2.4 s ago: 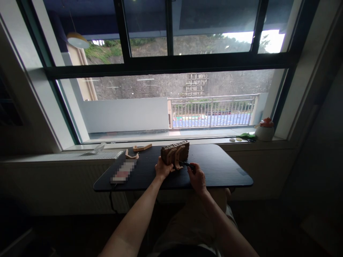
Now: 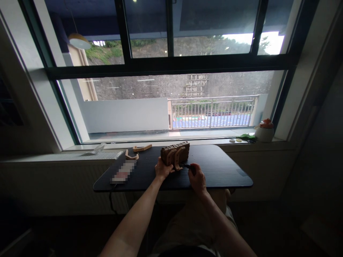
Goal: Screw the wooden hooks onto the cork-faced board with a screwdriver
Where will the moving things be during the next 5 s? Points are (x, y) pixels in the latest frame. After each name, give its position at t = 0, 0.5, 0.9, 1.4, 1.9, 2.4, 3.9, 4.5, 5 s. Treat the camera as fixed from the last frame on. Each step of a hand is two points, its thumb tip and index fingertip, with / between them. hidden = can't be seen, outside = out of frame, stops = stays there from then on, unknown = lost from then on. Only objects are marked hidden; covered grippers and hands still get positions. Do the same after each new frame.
right hand: (190, 170)/(191, 165) (189, 169)/(188, 167) (189, 170)/(188, 165) (188, 170)/(186, 166) (187, 167)/(183, 163) (189, 167)/(185, 162) (187, 165)/(185, 163) (188, 166)/(185, 163) (185, 169)/(186, 170)

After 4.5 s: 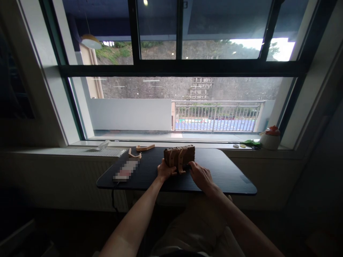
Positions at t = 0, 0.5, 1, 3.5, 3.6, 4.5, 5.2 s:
black screwdriver: (190, 168) (190, 171) (186, 174) (192, 172) (192, 172) (191, 172) (189, 172)
right hand: (192, 169)/(189, 165) (189, 172)/(189, 173) (185, 174)/(187, 177) (192, 175)/(192, 170) (192, 175)/(191, 170) (191, 175)/(189, 170) (190, 175)/(188, 169)

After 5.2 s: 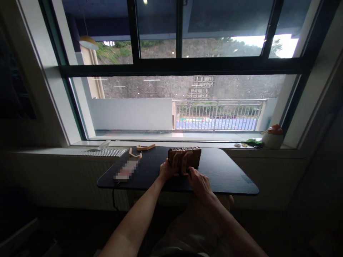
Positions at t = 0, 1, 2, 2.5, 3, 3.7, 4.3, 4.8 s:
cork-faced board with wooden hooks: (184, 158) (179, 154) stops
left hand: (179, 168)/(172, 161) (175, 162)/(168, 157) stops

